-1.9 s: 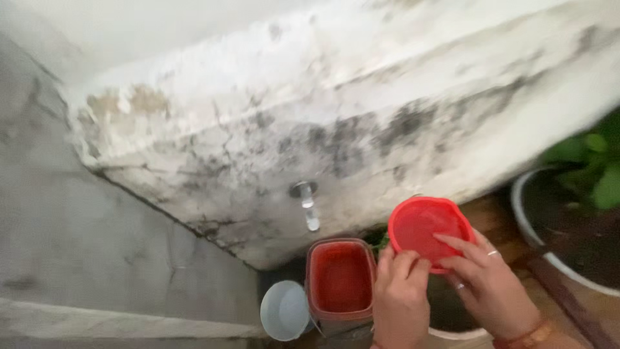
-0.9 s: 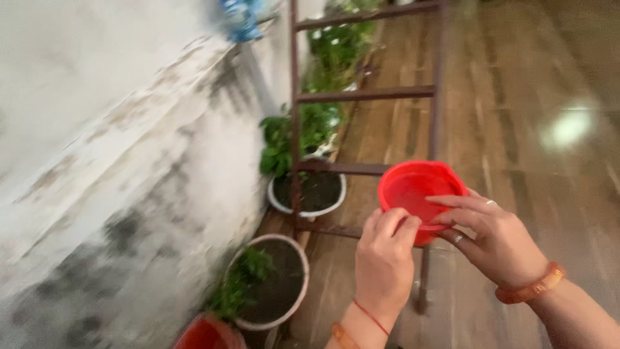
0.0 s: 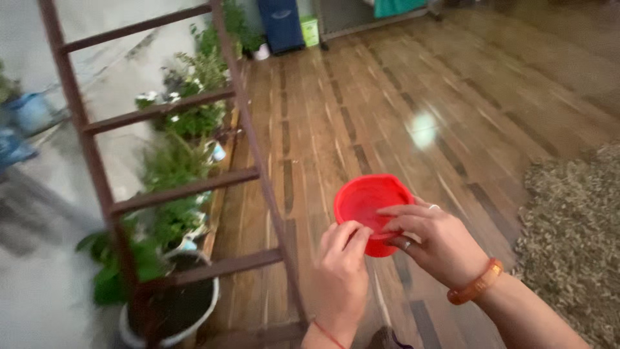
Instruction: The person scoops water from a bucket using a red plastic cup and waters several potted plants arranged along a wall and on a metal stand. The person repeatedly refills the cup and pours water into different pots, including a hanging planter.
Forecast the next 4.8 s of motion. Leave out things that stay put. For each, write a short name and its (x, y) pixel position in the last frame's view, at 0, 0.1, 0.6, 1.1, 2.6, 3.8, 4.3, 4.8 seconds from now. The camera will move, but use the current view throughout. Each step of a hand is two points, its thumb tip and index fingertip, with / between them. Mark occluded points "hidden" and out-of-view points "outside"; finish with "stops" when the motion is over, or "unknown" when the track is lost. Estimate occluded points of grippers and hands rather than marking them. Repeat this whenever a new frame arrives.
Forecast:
red plastic cup with handle: (373, 213) (372, 196) (360, 128) (364, 79) (290, 27) (251, 22) (234, 28) (218, 30)
left hand: (360, 248)/(366, 229) (360, 231)/(364, 212) (349, 150)/(353, 136) (357, 95)/(360, 86) (290, 38)/(290, 32) (254, 32)/(252, 28) (238, 37)/(236, 34) (223, 34)/(221, 33)
right hand: (391, 243)/(385, 232) (388, 224)/(384, 214) (368, 148)/(365, 140) (371, 91)/(368, 86) (297, 30)/(295, 28) (258, 21)/(255, 19) (241, 26)/(239, 23) (223, 31)/(223, 29)

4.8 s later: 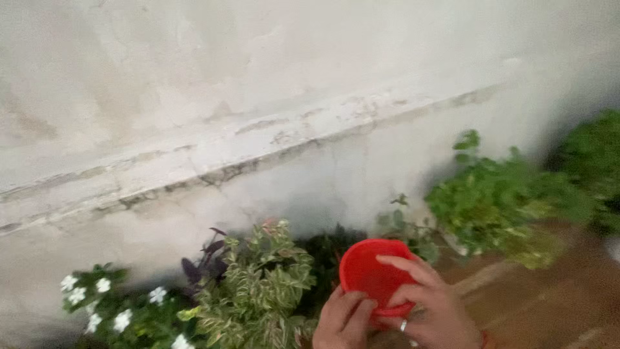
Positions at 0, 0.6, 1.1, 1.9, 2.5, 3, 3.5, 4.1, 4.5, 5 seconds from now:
red plastic cup with handle: (378, 279) (352, 189) (327, 188) (333, 181) (334, 181) (349, 172) (354, 179) (352, 181) (352, 182) (334, 180)
left hand: (371, 313)/(368, 302) (293, 196)/(308, 191) (292, 197)/(300, 190) (296, 188)/(298, 184) (304, 192)/(307, 194) (316, 183)/(320, 182) (322, 186)/(328, 186) (327, 185)/(333, 183) (326, 188)/(332, 184) (322, 175)/(311, 174)
right hand: (381, 314)/(391, 307) (359, 207)/(367, 197) (333, 199)/(336, 190) (336, 192)/(340, 187) (335, 189)/(337, 182) (352, 181)/(356, 176) (356, 187)/(361, 183) (354, 188)/(357, 185) (353, 189)/(357, 186) (336, 191)/(343, 185)

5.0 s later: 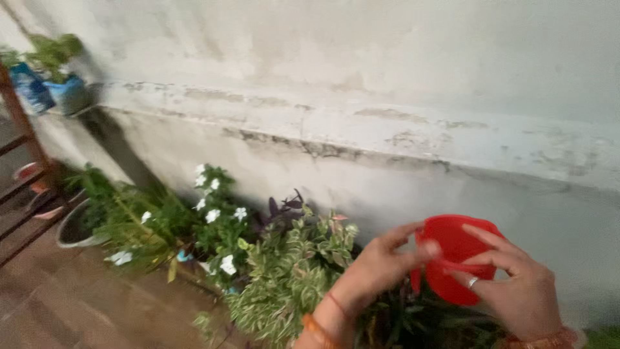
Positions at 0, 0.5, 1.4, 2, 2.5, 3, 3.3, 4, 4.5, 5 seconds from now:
red plastic cup with handle: (459, 256) (345, 261) (242, 241) (235, 224) (249, 227) (252, 226) (247, 226) (244, 225) (222, 229) (150, 238)
left hand: (432, 249)/(424, 228) (344, 297)/(337, 275) (250, 258)/(247, 251) (235, 245)/(231, 233) (254, 246)/(252, 237) (257, 251)/(254, 238) (253, 252)/(249, 238) (243, 249)/(241, 235) (216, 251)/(217, 234) (144, 264)/(144, 242)
right hand: (452, 273)/(470, 272) (356, 283)/(352, 264) (298, 214)/(286, 213) (288, 180)/(288, 179) (290, 205)/(276, 208) (299, 208)/(292, 206) (299, 191)/(298, 199) (301, 212)/(295, 210) (295, 207)/(285, 208) (265, 207)/(258, 205)

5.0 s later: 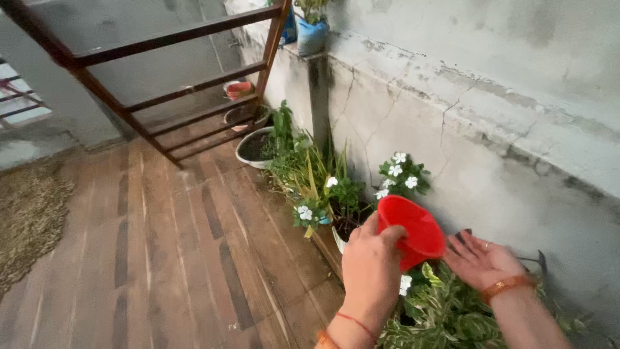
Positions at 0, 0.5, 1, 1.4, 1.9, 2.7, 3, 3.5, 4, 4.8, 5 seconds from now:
red plastic cup with handle: (409, 232) (407, 203) (421, 164) (394, 153) (361, 149) (348, 155) (354, 175) (348, 174) (373, 162) (395, 167) (401, 168)
left hand: (391, 254)/(402, 233) (414, 218)/(415, 212) (413, 176)/(422, 165) (386, 166)/(392, 152) (372, 162)/(374, 153) (352, 166)/(355, 154) (364, 186)/(368, 177) (356, 188)/(360, 179) (391, 182)/(392, 176) (402, 183)/(408, 172) (417, 186)/(422, 176)
right hand: (476, 241)/(461, 233) (441, 216)/(426, 208) (432, 174)/(413, 164) (434, 178)/(424, 173) (390, 165)/(375, 160) (384, 176)/(371, 175) (382, 191)/(367, 183) (382, 195)/(368, 191) (415, 193)/(401, 187) (466, 205)/(454, 199) (454, 209)/(442, 205)

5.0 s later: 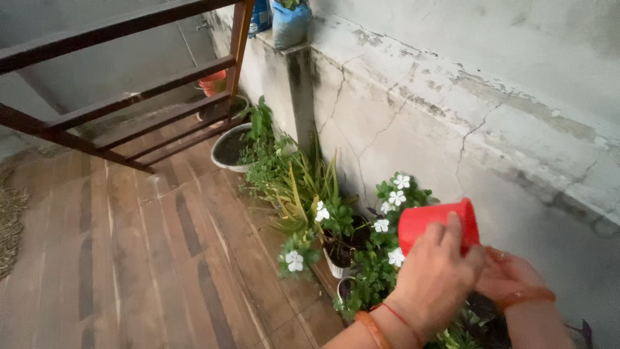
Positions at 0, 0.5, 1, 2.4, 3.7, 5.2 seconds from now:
red plastic cup with handle: (439, 231) (443, 236) (454, 235) (399, 196) (290, 123) (281, 101)
left hand: (466, 265)/(473, 247) (452, 263)/(462, 247) (483, 277)/(487, 260) (389, 205)/(391, 191) (287, 137)/(301, 137) (286, 128)/(298, 130)
right hand: (488, 248)/(471, 241) (512, 256)/(493, 246) (498, 257)/(480, 247) (466, 194)/(420, 194) (285, 143)/(304, 93) (277, 122)/(290, 76)

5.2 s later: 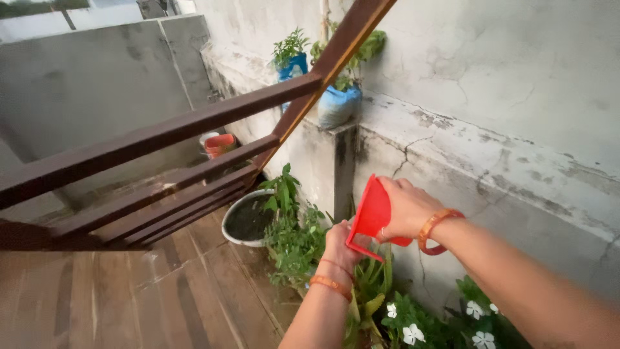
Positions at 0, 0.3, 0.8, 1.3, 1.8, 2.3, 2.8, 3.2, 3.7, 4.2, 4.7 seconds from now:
red plastic cup with handle: (380, 213) (385, 207) (395, 226) (390, 216) (394, 189) (424, 204) (427, 227) (457, 241) (492, 308) (527, 335) outside
left hand: (345, 218)/(360, 220) (339, 213)/(353, 212) (342, 223)/(351, 230) (356, 223)/(361, 224) (363, 205)/(368, 202) (373, 213)/(383, 213) (407, 234)/(419, 228) (425, 256)/(438, 253) (422, 284)/(429, 284) (458, 300)/(453, 285) outside
right hand: (381, 244)/(384, 178) (379, 233)/(398, 168) (391, 253)/(406, 189) (391, 243)/(397, 180) (396, 220)/(408, 153) (420, 239)/(440, 171) (445, 252)/(419, 190) (478, 274)/(452, 207) (475, 334)/(518, 279) outside/(551, 306) outside

